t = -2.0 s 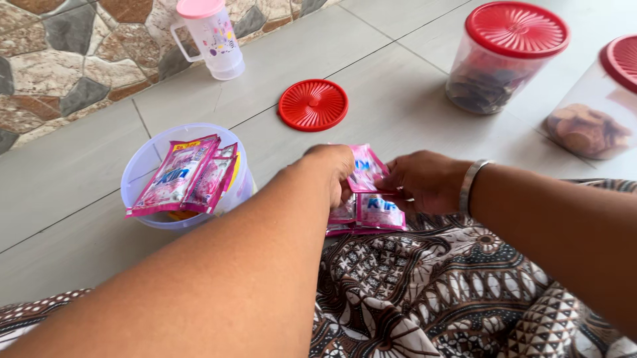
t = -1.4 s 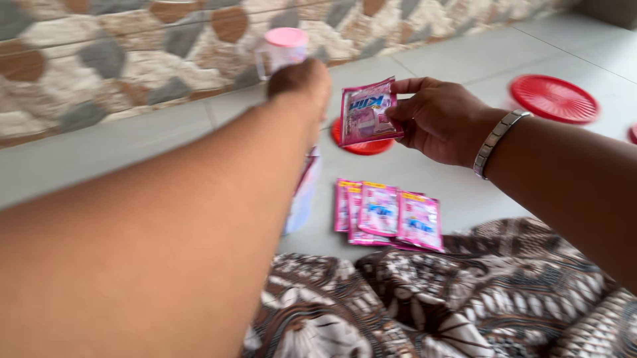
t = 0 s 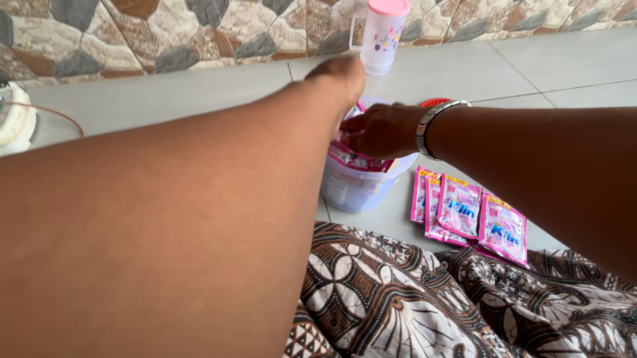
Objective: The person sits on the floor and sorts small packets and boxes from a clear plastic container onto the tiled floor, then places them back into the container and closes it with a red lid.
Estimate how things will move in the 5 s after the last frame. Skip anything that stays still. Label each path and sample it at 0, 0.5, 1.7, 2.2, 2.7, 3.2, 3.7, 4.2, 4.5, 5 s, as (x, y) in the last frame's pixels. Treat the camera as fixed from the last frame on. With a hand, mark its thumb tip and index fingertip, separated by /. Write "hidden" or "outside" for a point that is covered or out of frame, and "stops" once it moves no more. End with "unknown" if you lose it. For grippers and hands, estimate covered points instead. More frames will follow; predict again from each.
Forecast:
pink Klin detergent sachet: (504, 230) (504, 230) (414, 102) (362, 134) (361, 120) (379, 126) (403, 133) (403, 133) (403, 133) hidden
pink Klin detergent sachet: (459, 207) (459, 207) (459, 207) (459, 207) (459, 207) (459, 207) (463, 213) (492, 142) (412, 92) (357, 134)
left hand: (351, 67)/(351, 84) (469, 83)/(464, 101) (334, 64)/(345, 75) (337, 88)/(345, 99) (360, 55)/(364, 69) (443, 56)/(437, 67) (461, 188)/(459, 198) (470, 125)/(473, 143) (379, 62)/(383, 81) (347, 83)/(351, 100)
right hand: (347, 140)/(340, 132) (495, 123)/(489, 127) (427, 99)/(422, 91) (357, 148)/(349, 128) (363, 141)/(354, 114) (460, 105)/(456, 109) (488, 206)/(485, 213) (503, 135)/(495, 142) (434, 72)/(421, 78) (367, 133)/(357, 124)

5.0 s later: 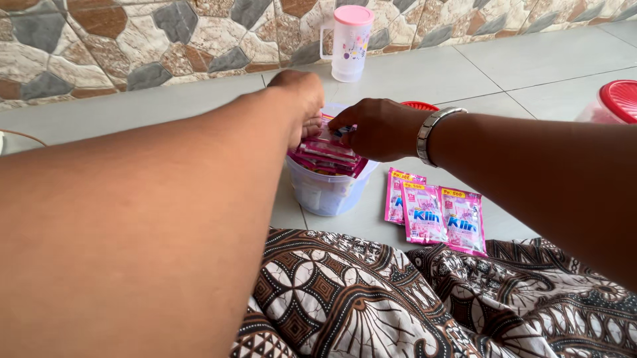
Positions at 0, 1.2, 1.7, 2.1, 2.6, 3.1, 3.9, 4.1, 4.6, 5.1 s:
pink Klin detergent sachet: (331, 137) (301, 132) (301, 132) hidden hidden hidden hidden hidden hidden hidden
pink Klin detergent sachet: (464, 222) (475, 218) (482, 127) (367, 116) (342, 137) (338, 134) (333, 130) (333, 130) hidden hidden
pink Klin detergent sachet: (424, 213) (424, 213) (424, 213) (424, 213) (424, 213) (424, 213) (432, 216) (450, 209) (427, 85) (316, 124)
left hand: (314, 87)/(320, 104) (477, 203)/(466, 212) (458, 106)/(441, 110) (338, 83)/(322, 84) (321, 128)/(308, 115) (319, 131)/(307, 116) (434, 206)/(423, 212) (453, 200)/(442, 206) (423, 23)/(409, 36) (304, 69)/(296, 83)
right hand: (337, 137)/(328, 128) (479, 215)/(487, 222) (499, 121)/(482, 125) (379, 106)/(374, 93) (340, 139)/(338, 135) (343, 131)/(348, 125) (456, 219)/(455, 225) (468, 209)/(472, 217) (453, 81)/(444, 78) (342, 133)/(340, 117)

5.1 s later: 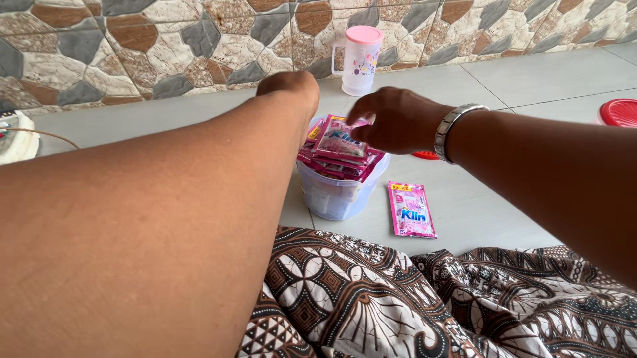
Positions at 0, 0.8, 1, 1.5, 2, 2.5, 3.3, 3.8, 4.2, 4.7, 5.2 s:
pink Klin detergent sachet: (411, 210) (411, 210) (411, 210) (431, 206) (460, 102) (345, 130) (342, 145) (352, 152) (366, 156) stops
left hand: (316, 80)/(308, 93) (371, 69)/(353, 76) (455, 109)/(437, 117) (425, 200)/(414, 211) (438, 100)/(422, 114) (318, 113)/(303, 79) (317, 177)/(346, 141) (330, 176)/(342, 149) (335, 176)/(343, 162) (336, 161)/(338, 163) (345, 158)/(341, 154)
right hand: (349, 139)/(348, 125) (379, 97)/(373, 102) (435, 132)/(441, 140) (438, 203)/(442, 212) (470, 104)/(460, 108) (362, 139)/(352, 113) (361, 177)/(337, 138) (374, 176)/(348, 139) (387, 171)/(375, 157) (373, 158)/(359, 143) (370, 162)/(359, 147)

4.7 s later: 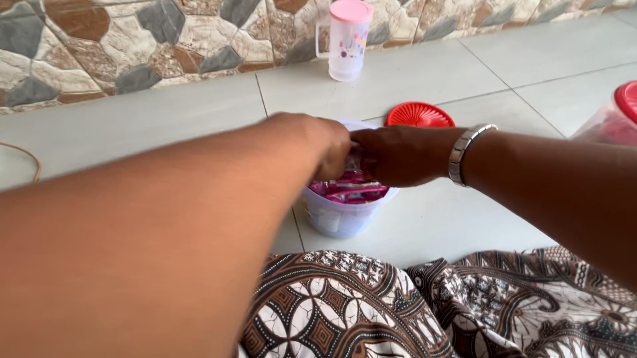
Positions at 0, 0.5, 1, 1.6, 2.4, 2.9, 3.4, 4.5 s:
pink Klin detergent sachet: (353, 164) (353, 170) (351, 166) (363, 154) (369, 163) (375, 156) (370, 150) hidden
round red ribbed lid: (420, 119) (420, 119) (420, 119) (420, 119) (420, 119) (420, 119) (420, 119) (438, 123)
left hand: (319, 176)/(322, 176) (328, 174)/(324, 166) (331, 192)/(331, 161) (329, 155)/(355, 145) (349, 204)/(366, 154) (354, 207)/(366, 167) (353, 162)/(358, 143) (462, 157)/(453, 126)
right hand: (360, 172)/(344, 153) (356, 179)/(343, 160) (372, 172)/(356, 140) (408, 142)/(396, 123) (381, 198)/(398, 178) (394, 177)/(392, 166) (400, 156)/(384, 152) (523, 183)/(509, 183)

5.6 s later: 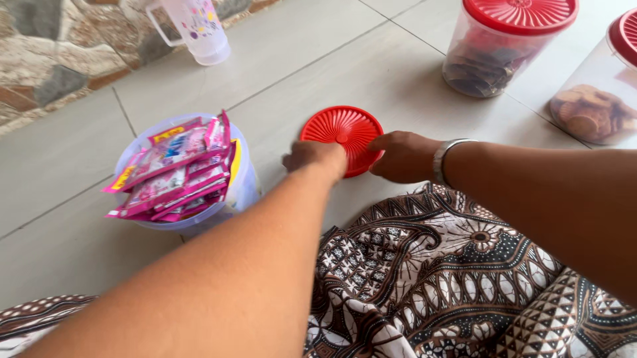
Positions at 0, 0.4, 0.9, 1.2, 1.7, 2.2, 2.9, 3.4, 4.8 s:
clear bluish plastic container: (189, 181) (189, 181) (189, 181) (189, 181) (188, 222) (286, 197) (328, 205) stops
round red ribbed lid: (341, 140) (352, 155) (383, 166) (329, 167) (225, 252) (352, 212) (417, 120) (395, 140) (377, 145)
left hand: (331, 152)/(303, 153) (327, 155)/(314, 157) (333, 150)/(339, 156) (125, 56)/(141, 74) (102, 150)/(137, 162) (230, 122)/(238, 118) (351, 103)/(348, 73) (367, 143)/(362, 116) (340, 192)/(347, 105)
right hand: (374, 167)/(367, 155) (380, 159)/(399, 154) (416, 133)/(415, 139) (374, 125)/(364, 105) (302, 175)/(286, 162) (380, 153)/(353, 136) (446, 104)/(428, 99) (391, 128)/(389, 129) (375, 160)/(387, 153)

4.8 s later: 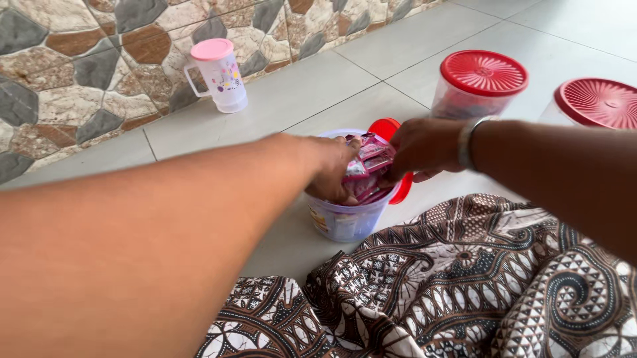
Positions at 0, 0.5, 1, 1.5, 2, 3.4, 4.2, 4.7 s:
round red ribbed lid: (390, 159) (433, 82) (358, 157) (360, 165) (361, 163) (357, 156) (357, 156) (370, 162)
left hand: (352, 208)/(358, 136) (309, 141)/(306, 138) (301, 159)/(309, 161) (304, 170)/(303, 173) (314, 172)/(306, 172) (330, 147)/(315, 127) (319, 137)/(305, 118) (408, 64)/(393, 54)
right hand: (383, 182)/(392, 177) (483, 67)/(471, 44) (379, 120)/(379, 112) (383, 134)/(383, 129) (376, 129)/(370, 123) (381, 124)/(370, 122) (385, 120)/(373, 118) (455, 107)/(448, 107)

